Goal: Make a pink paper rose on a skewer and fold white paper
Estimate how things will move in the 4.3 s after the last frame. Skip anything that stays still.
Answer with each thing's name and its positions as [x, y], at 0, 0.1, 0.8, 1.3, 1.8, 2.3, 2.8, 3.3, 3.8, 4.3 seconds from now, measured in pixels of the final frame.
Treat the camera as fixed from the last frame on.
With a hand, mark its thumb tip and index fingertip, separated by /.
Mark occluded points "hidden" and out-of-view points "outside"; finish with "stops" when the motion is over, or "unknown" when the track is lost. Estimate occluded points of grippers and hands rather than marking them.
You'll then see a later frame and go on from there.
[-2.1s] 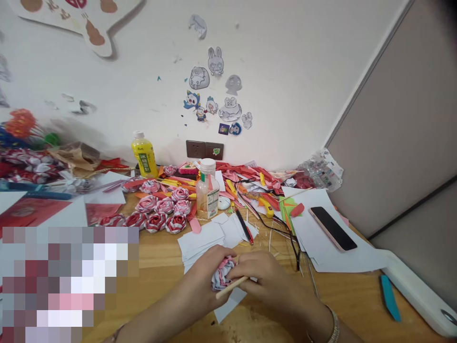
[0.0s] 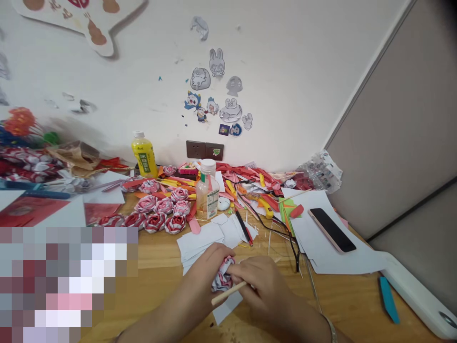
pink and white paper rose: [224, 274] [224, 274] [226, 282] [226, 284] [225, 286] [224, 287] [227, 285] [220, 257] [220, 257] [214, 249]
wooden skewer: [243, 283] [243, 282] [252, 289] [250, 296] [246, 288] [246, 283] [248, 291] [266, 244] [257, 246] [250, 245]
left hand: [225, 281]/[236, 263] [225, 283]/[238, 265] [238, 294]/[240, 273] [230, 293]/[240, 275] [234, 299]/[240, 283] [229, 301]/[239, 281] [238, 299]/[240, 279] [228, 274]/[226, 245] [228, 272]/[223, 236] [225, 267]/[214, 228]
right hand: [237, 280]/[229, 286] [235, 278]/[230, 286] [240, 283]/[236, 281] [240, 288]/[231, 281] [235, 283]/[235, 290] [236, 279]/[236, 285] [237, 283]/[234, 284] [257, 242]/[249, 235] [257, 247]/[244, 239] [253, 250]/[241, 244]

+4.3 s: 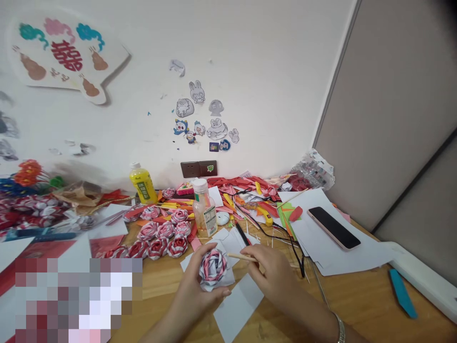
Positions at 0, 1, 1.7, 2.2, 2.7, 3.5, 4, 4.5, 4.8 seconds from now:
pink and white paper rose: [213, 268] [128, 233] [130, 237] stops
wooden skewer: [250, 258] [251, 259] [258, 262] [242, 283] [243, 287] [246, 279] [244, 270] [269, 235] [277, 243]
left hand: [228, 284]/[214, 246] [134, 239]/[137, 225] unknown
right hand: [253, 262]/[241, 258] [254, 260]/[242, 261] [252, 262]/[242, 264] [225, 312]/[230, 297] [229, 294]/[229, 300] [231, 317]/[231, 301] [222, 283]/[226, 286] [262, 228]/[251, 222] [248, 249]/[237, 241]

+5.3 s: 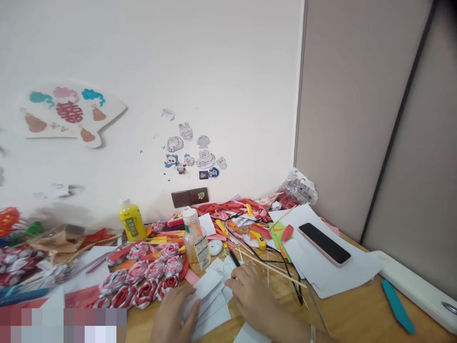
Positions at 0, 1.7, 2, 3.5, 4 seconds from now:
white paper slip: [206, 288] [220, 318] [218, 320] [223, 319] [218, 313]
left hand: [199, 300]/[196, 293] [223, 323]/[223, 339] [225, 328]/[226, 342] [228, 317]/[230, 338] [235, 334]/[235, 309]
right hand: [238, 292]/[226, 288] [222, 295]/[218, 300] [221, 296]/[220, 300] [219, 290]/[216, 303] [214, 312]/[212, 305]

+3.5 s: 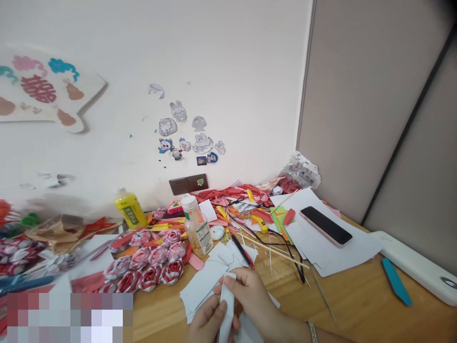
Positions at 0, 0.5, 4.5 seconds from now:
white paper slip: [227, 305] [225, 297] [215, 297]
left hand: [232, 298]/[235, 315] [239, 312]/[238, 289] unknown
right hand: [222, 274]/[219, 285] [217, 294]/[215, 287] [223, 283]/[229, 294]

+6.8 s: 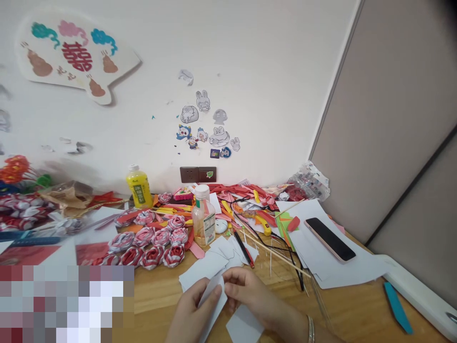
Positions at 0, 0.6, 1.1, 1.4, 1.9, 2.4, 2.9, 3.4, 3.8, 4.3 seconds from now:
white paper slip: [213, 303] [219, 307] [220, 308] [220, 309] [218, 312] [212, 306] [226, 312] [230, 320] [233, 328] [242, 326]
left hand: [224, 283]/[220, 300] [225, 287]/[231, 289] [227, 290]/[232, 292] [226, 291]/[231, 299] [225, 289]/[229, 297] [221, 283]/[221, 298] [219, 277]/[227, 288] [218, 280]/[219, 301] [225, 284]/[214, 308] [234, 297]/[226, 318]
right hand: [222, 288]/[220, 286] [221, 288]/[226, 287] [223, 282]/[228, 289] [222, 283]/[231, 290] [222, 287]/[237, 302] [224, 289]/[230, 310] [231, 288]/[240, 298] [233, 297]/[242, 304] stops

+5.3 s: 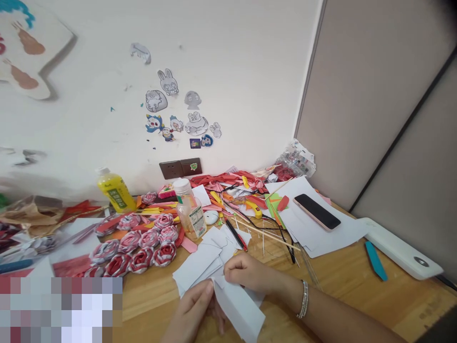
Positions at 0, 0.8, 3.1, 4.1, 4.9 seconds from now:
white paper slip: [238, 308] [241, 312] [239, 307] [226, 309] [229, 321]
left hand: [219, 281]/[223, 310] [223, 291]/[222, 316] [231, 303]/[229, 301] [220, 278]/[212, 298] [223, 283]/[217, 303]
right hand: [228, 280]/[236, 286] [229, 283]/[238, 288] [227, 287]/[239, 289] [222, 279]/[229, 285] [223, 294]/[237, 292]

